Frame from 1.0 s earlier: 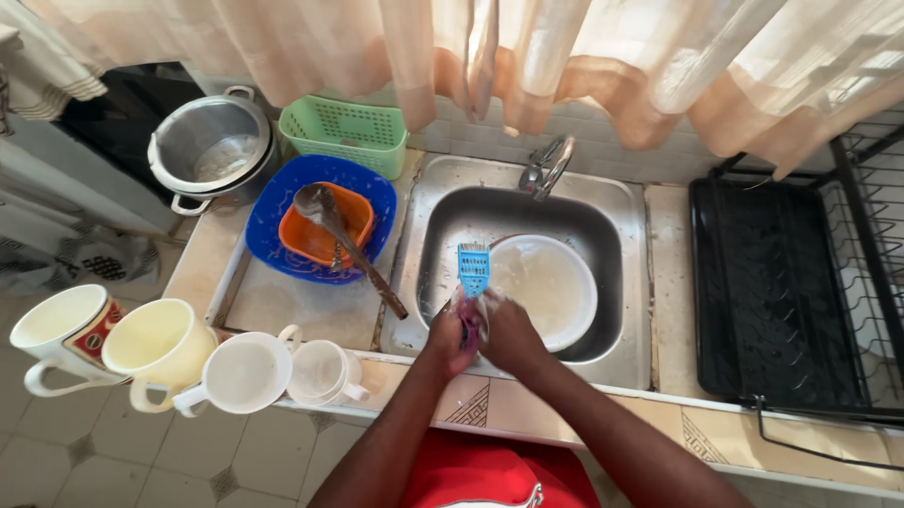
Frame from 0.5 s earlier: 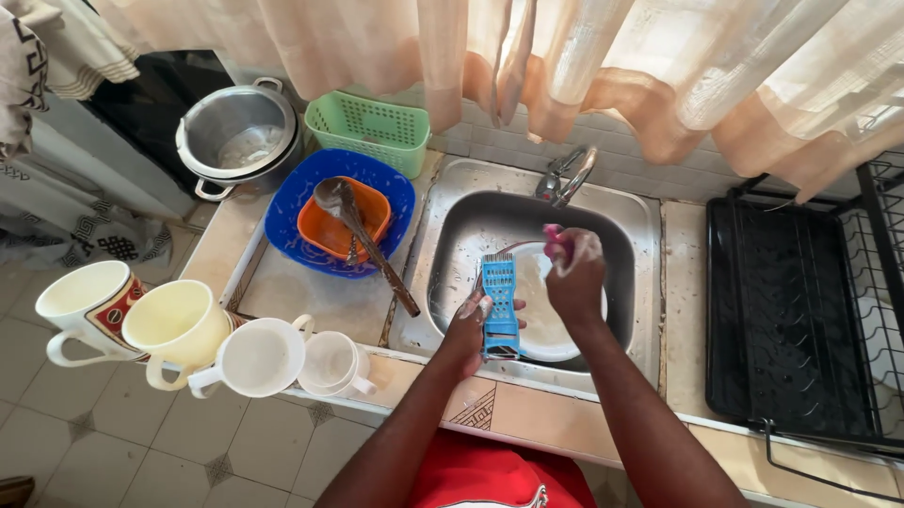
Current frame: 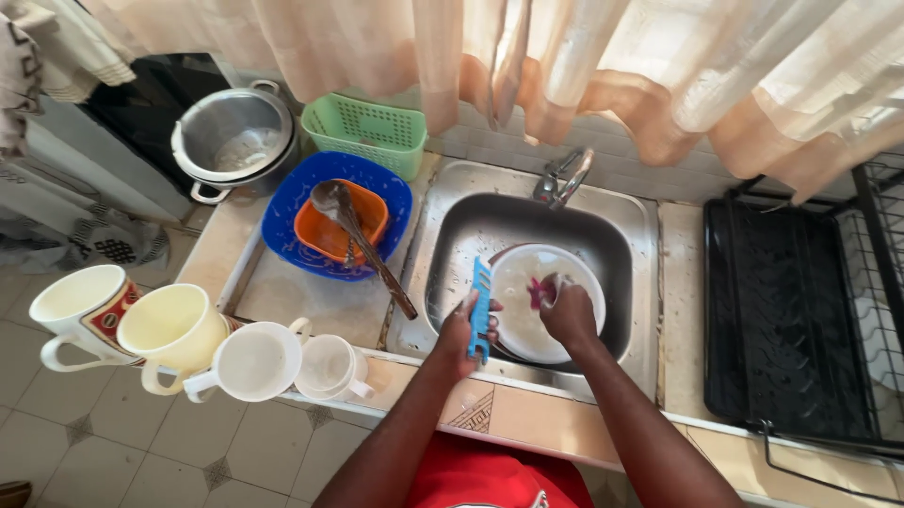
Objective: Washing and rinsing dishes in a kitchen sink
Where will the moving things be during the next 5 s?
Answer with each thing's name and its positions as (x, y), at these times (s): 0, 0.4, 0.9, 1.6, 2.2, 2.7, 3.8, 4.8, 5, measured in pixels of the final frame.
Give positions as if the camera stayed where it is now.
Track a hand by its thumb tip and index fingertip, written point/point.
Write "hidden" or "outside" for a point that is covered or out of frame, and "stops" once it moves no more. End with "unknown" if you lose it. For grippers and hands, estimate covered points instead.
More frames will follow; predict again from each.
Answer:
blue plastic grater: (480, 309) (477, 292) (477, 296) (462, 295) (492, 309) (495, 321) (502, 318) (492, 315) (486, 305)
pink scrubbing cloth: (542, 289) (474, 309) (480, 304) (480, 328) (529, 272) (514, 263) (540, 274) (497, 304) (472, 332)
left hand: (474, 289)/(500, 303) (475, 281)/(498, 285) (472, 283)/(478, 305) (442, 281)/(477, 285) (473, 297)/(487, 286) (490, 302)/(504, 304) (490, 300)/(499, 292) (484, 295)/(497, 290) (469, 291)/(510, 294)
right hand: (543, 296)/(544, 290) (476, 322)/(474, 316) (477, 321)/(474, 307) (472, 340)/(470, 330) (521, 278)/(521, 275) (508, 275)/(508, 274) (529, 276)/(527, 270) (494, 309)/(492, 299) (477, 342)/(466, 333)

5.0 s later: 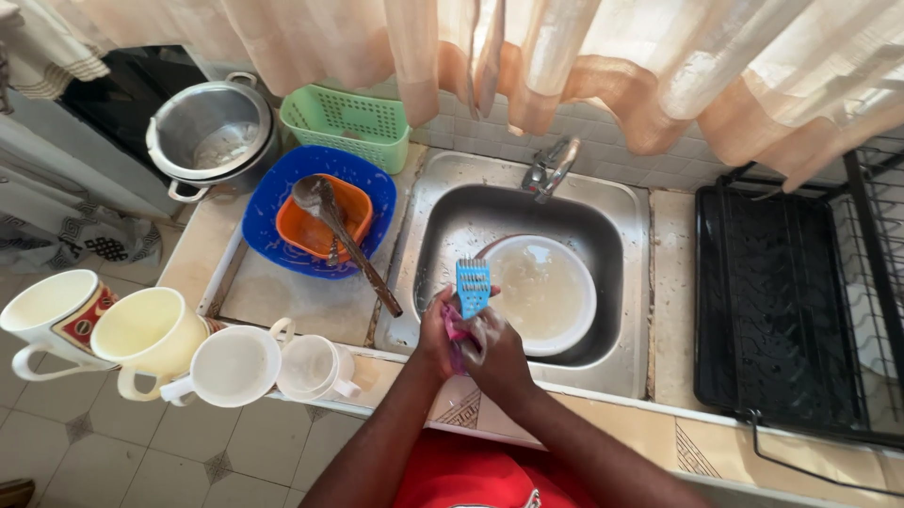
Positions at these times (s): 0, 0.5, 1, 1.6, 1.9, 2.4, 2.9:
blue plastic grater: (472, 301) (473, 320) (481, 336) (482, 334) (467, 317) (419, 231) (379, 175)
pink scrubbing cloth: (458, 329) (493, 307) (490, 285) (512, 284) (515, 338) (473, 247) (418, 173)
left hand: (454, 287)/(496, 289) (458, 283)/(494, 290) (470, 300)/(497, 309) (478, 303)/(504, 310) (438, 288)/(474, 285) (428, 286)/(465, 283) (435, 288)/(467, 287)
right hand: (463, 339)/(452, 329) (491, 311)/(495, 304) (497, 293)/(488, 283) (504, 289)/(501, 283) (501, 325)/(497, 335) (456, 272)/(463, 256) (412, 186)/(412, 162)

